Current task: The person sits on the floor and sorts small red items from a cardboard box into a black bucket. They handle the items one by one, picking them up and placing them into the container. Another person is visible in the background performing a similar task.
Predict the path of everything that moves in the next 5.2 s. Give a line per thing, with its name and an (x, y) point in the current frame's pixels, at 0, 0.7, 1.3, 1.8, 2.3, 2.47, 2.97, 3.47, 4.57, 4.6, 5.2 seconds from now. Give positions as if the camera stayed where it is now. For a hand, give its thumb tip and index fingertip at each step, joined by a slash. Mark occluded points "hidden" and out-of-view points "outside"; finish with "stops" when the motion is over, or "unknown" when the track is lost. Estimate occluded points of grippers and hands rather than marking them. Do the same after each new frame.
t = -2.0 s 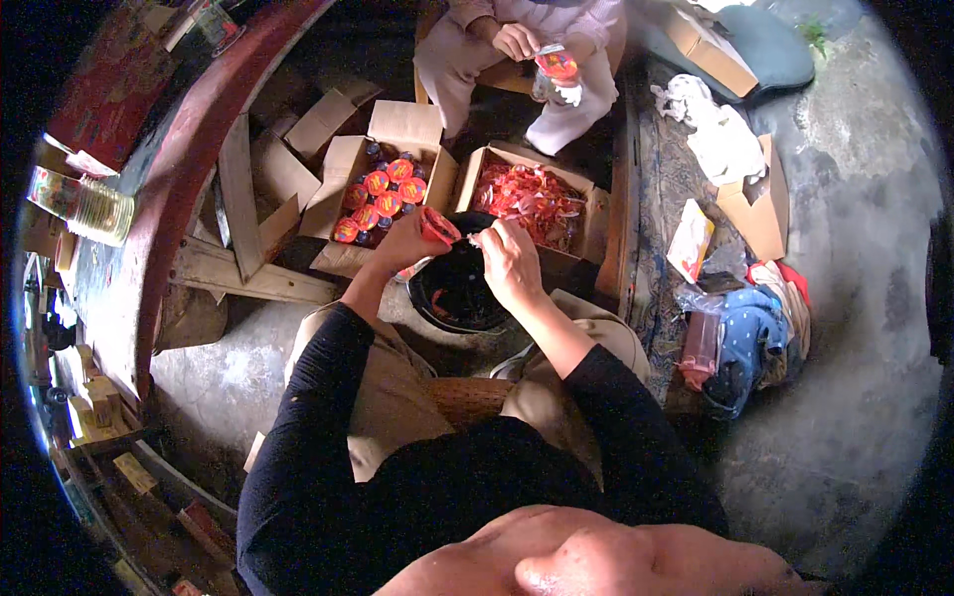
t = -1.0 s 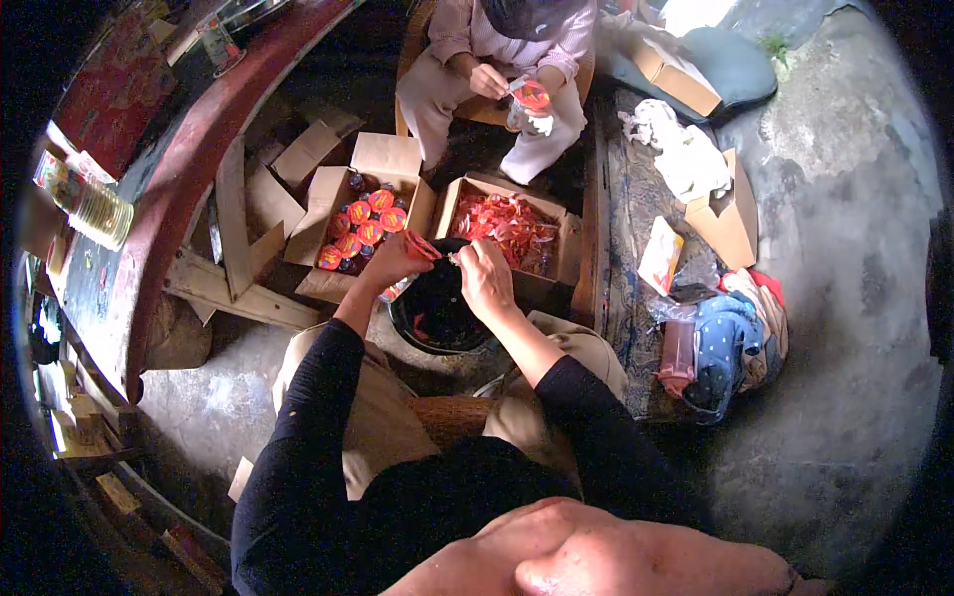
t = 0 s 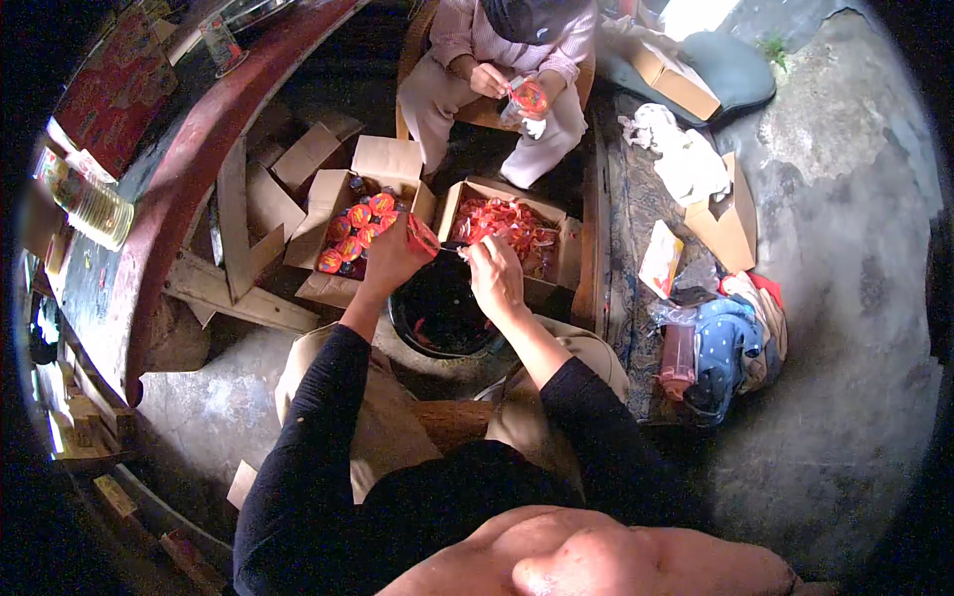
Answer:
clear printed plastic cup: (417, 240) (420, 246) (430, 245) (423, 256) (435, 247) (435, 246) (420, 255) (425, 250) (424, 255) (425, 256) (428, 248)
left hand: (436, 250)/(412, 225) (437, 259)/(426, 240) (447, 262)/(434, 234) (436, 272)/(439, 252) (446, 265)/(438, 232) (448, 264)/(437, 234) (437, 271)/(433, 255) (447, 264)/(437, 248) (443, 269)/(435, 253) (442, 270)/(437, 258) (438, 264)/(434, 243)

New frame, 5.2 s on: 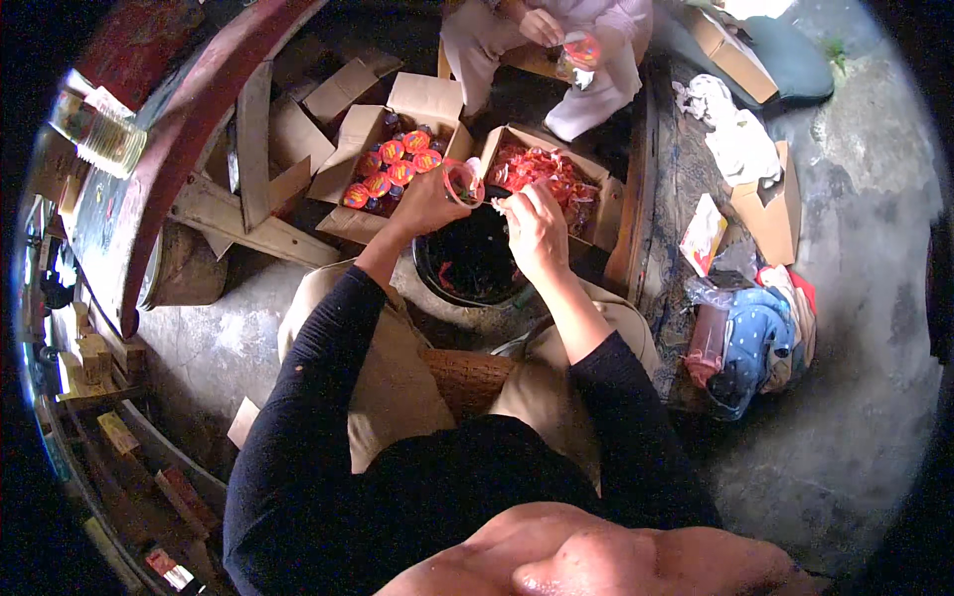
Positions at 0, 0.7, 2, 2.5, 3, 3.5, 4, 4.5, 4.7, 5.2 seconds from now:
clear printed plastic cup: (461, 186) (446, 202) (449, 213) (473, 206) (481, 210) (458, 216) (490, 213) (506, 218) (500, 224) (482, 234)
small metal knife blade: (493, 203) (491, 198) (491, 202) (500, 182) (495, 181) (504, 172) (527, 163) (517, 170) (515, 179) (495, 206)
red film cup lid: (473, 170) (461, 174) (478, 178) (518, 237) (520, 239) (522, 236) (520, 239) hidden hidden hidden
left hand: (470, 204)/(468, 181) (466, 209)/(468, 194) (467, 223)/(478, 206) (477, 222)/(477, 185) (488, 238)/(489, 186) (489, 207)/(467, 172) (471, 185)/(480, 183) (475, 193)/(471, 188) (477, 194)/(475, 192) (475, 212)/(471, 210)
right hand: (509, 210)/(511, 207) (508, 206)/(510, 207) (505, 209)/(507, 209) (521, 202)/(524, 198) (506, 200)/(505, 200) (515, 196)/(516, 192) (529, 185)/(522, 178) (535, 190)/(540, 183) (535, 198)/(539, 191) (507, 223)/(513, 218)

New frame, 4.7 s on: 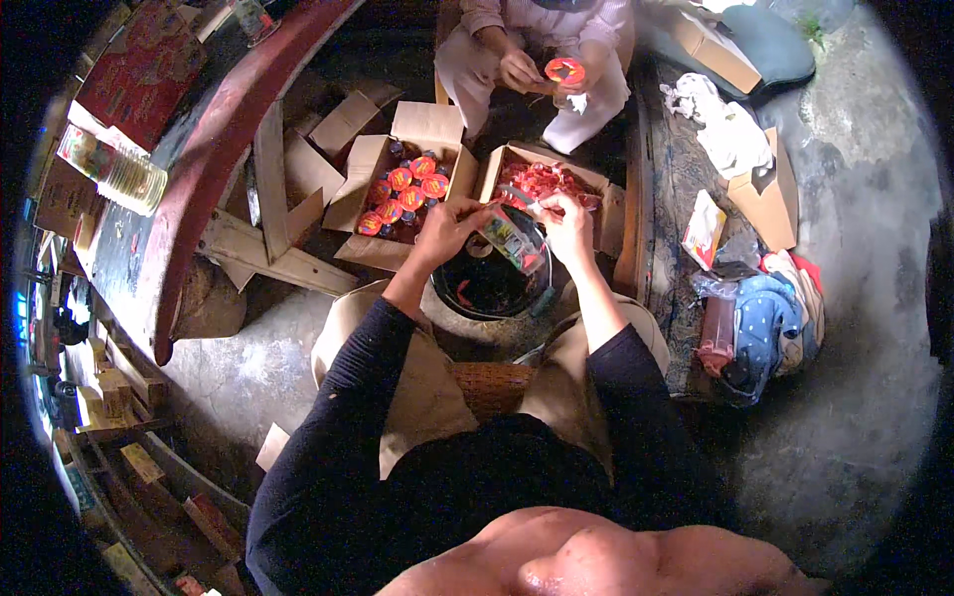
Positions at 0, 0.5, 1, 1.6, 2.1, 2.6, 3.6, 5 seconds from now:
clear printed plastic cup: (510, 238) (494, 249) (493, 244) (499, 245) (491, 238) (488, 237) (495, 232) (497, 255)
small metal knife blade: (520, 195) (504, 222) (496, 227) (504, 224) (493, 225) (490, 223) (503, 226) (495, 218)
left hand: (486, 213)/(484, 211) (486, 229)/(482, 228) (484, 229)/(481, 222) (487, 232)/(484, 229) (482, 227)/(478, 227) (482, 228)/(480, 229) (484, 222)/(479, 220) (490, 241)/(494, 232)
right hand: (540, 211)/(544, 205) (517, 237)/(522, 232) (511, 245)/(511, 240) (514, 238)/(519, 235) (508, 243)/(507, 237) (504, 239)/(504, 235) stops

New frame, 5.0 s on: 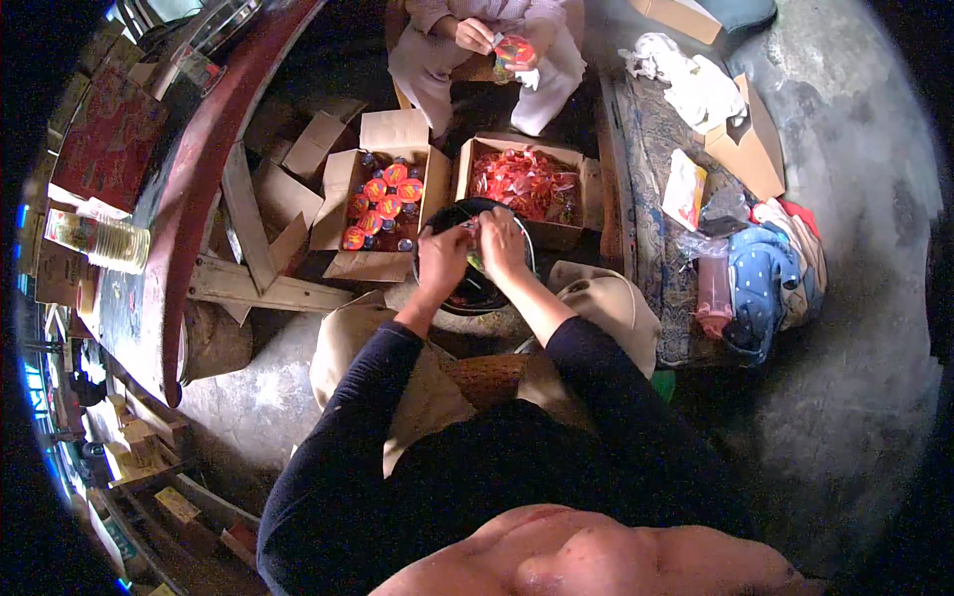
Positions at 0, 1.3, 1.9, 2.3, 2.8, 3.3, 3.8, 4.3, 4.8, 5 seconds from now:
clear printed plastic cup: (475, 250) (478, 252) (464, 231) (467, 236) (465, 238) (474, 247) (460, 240) (470, 246) (468, 247) (480, 249)
left hand: (466, 238)/(469, 228) (466, 240)/(470, 234) (448, 213)/(448, 207) (451, 218)/(452, 213) (454, 222)/(455, 220) (466, 230)/(468, 228) (449, 215)/(447, 212) (465, 224)/(465, 221) (461, 226)/(462, 223) (473, 231)/(475, 225)

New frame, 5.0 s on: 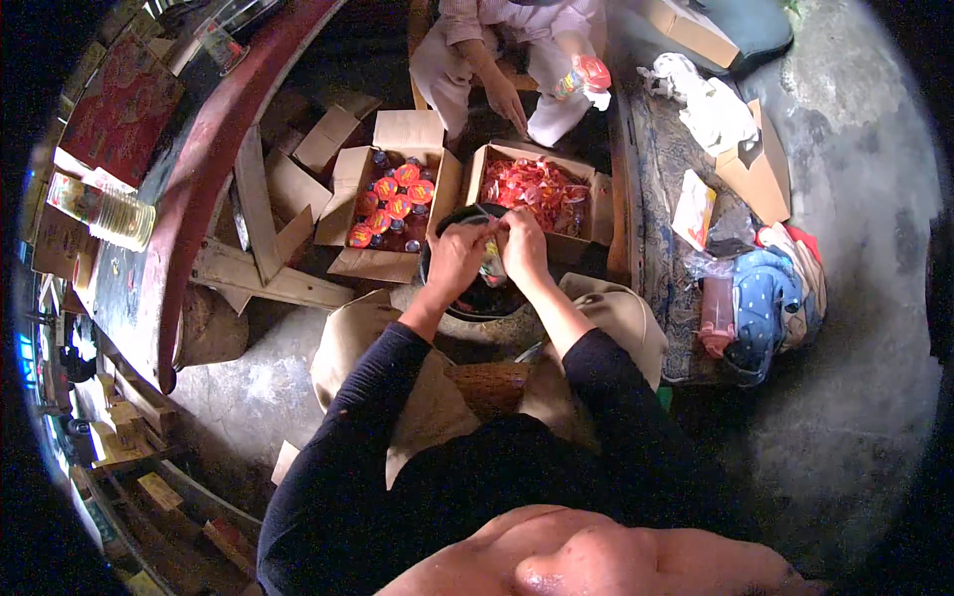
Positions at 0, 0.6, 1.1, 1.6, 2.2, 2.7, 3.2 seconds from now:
clear printed plastic cup: (490, 255) (483, 241) (490, 261) (485, 248) (491, 259) (484, 205) (473, 212)
left hand: (485, 236)/(487, 231) (473, 231)/(477, 220) (485, 244)/(490, 235) (475, 233)/(479, 227) (480, 241)/(488, 234) (452, 209)/(454, 200) (489, 232)/(489, 212)
right hand: (505, 230)/(505, 225) (503, 236)/(503, 230) (503, 227)/(505, 227) (505, 234)/(506, 229) (506, 231)/(508, 223) (519, 219)/(522, 216) (506, 227)/(511, 225)

